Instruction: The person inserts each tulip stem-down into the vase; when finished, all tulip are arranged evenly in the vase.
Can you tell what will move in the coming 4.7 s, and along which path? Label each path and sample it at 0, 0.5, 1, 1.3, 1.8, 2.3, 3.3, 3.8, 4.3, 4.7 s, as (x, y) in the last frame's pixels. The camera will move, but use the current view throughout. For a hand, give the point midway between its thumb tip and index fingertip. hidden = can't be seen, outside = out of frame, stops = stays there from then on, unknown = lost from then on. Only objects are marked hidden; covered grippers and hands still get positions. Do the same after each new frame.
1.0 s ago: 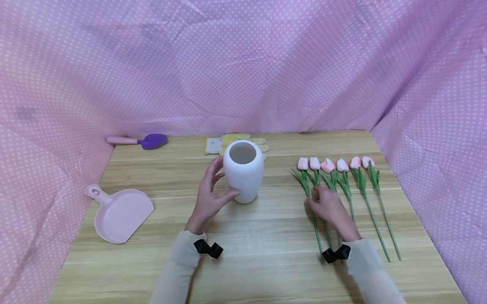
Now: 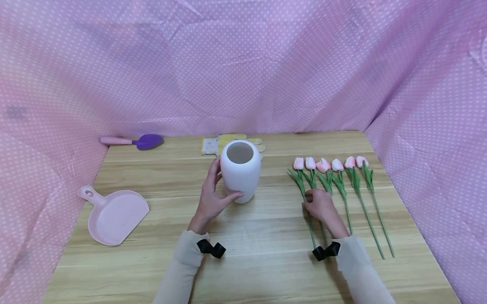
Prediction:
pink tulip with green stem: (304, 196) (303, 196) (301, 197) (301, 195) (302, 193) (306, 190) (320, 183) (329, 183) (337, 184) (342, 182)
right hand: (304, 200) (304, 201) (301, 201) (301, 197) (302, 195) (306, 193) (320, 183) (328, 182) (338, 179) (342, 177)

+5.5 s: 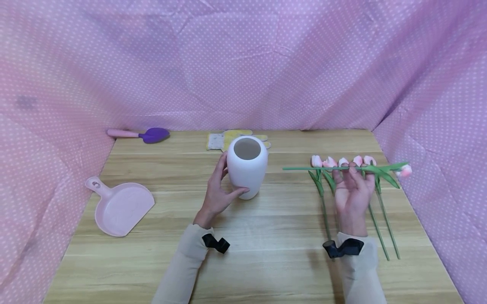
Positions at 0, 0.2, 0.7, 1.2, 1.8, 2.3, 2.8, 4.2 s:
pink tulip with green stem: (356, 169) (358, 164) (357, 154) (348, 146) (334, 139) (324, 135) (314, 132) (286, 130)
right hand: (358, 163) (359, 160) (357, 151) (349, 143) (332, 136) (318, 134) (307, 132) (278, 133)

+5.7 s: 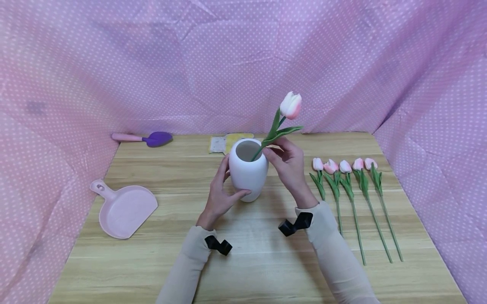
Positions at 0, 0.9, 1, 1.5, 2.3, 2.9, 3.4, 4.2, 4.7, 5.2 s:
pink tulip with green stem: (266, 143) (248, 152) stops
right hand: (263, 145) (272, 150) (277, 150) (312, 150) (330, 167) (329, 186) (324, 196) (323, 206) stops

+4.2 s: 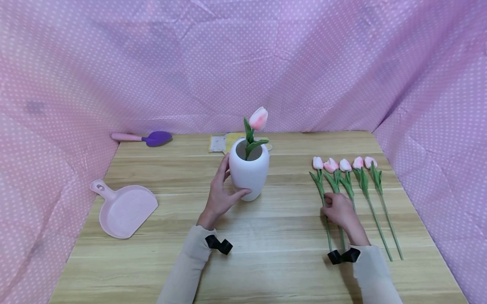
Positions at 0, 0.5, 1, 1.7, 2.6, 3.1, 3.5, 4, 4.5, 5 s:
pale pink tulip with green stem: (323, 196) (323, 196) (322, 195) (321, 193) (330, 187) (339, 184) (347, 183) (355, 187) (360, 183) (369, 176)
right hand: (323, 205) (325, 204) (324, 204) (321, 202) (327, 192) (332, 188) (337, 187) (345, 183) (351, 182) (360, 169)

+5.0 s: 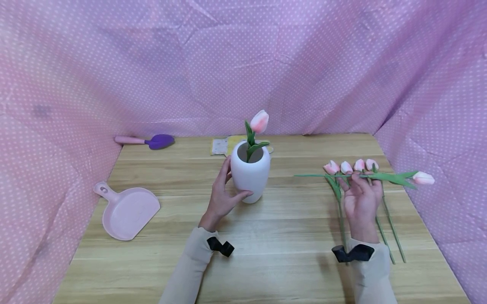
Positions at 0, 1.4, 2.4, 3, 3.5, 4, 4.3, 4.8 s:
pale pink tulip with green stem: (368, 177) (356, 144) (324, 139) (314, 139) (304, 142) (288, 144) (290, 144) (281, 144)
right hand: (360, 170) (344, 142) (310, 138) (298, 140) (290, 143) (276, 145) (280, 144) (273, 145)

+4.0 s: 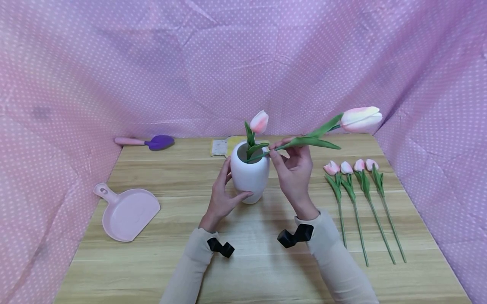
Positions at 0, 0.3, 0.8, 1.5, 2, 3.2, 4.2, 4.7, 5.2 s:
pale pink tulip with green stem: (288, 144) (290, 144) (281, 144) (268, 148) (255, 158) stops
right hand: (276, 146) (280, 145) (273, 145) (272, 149) (276, 150) (350, 156) (352, 189) (343, 201) (340, 206)

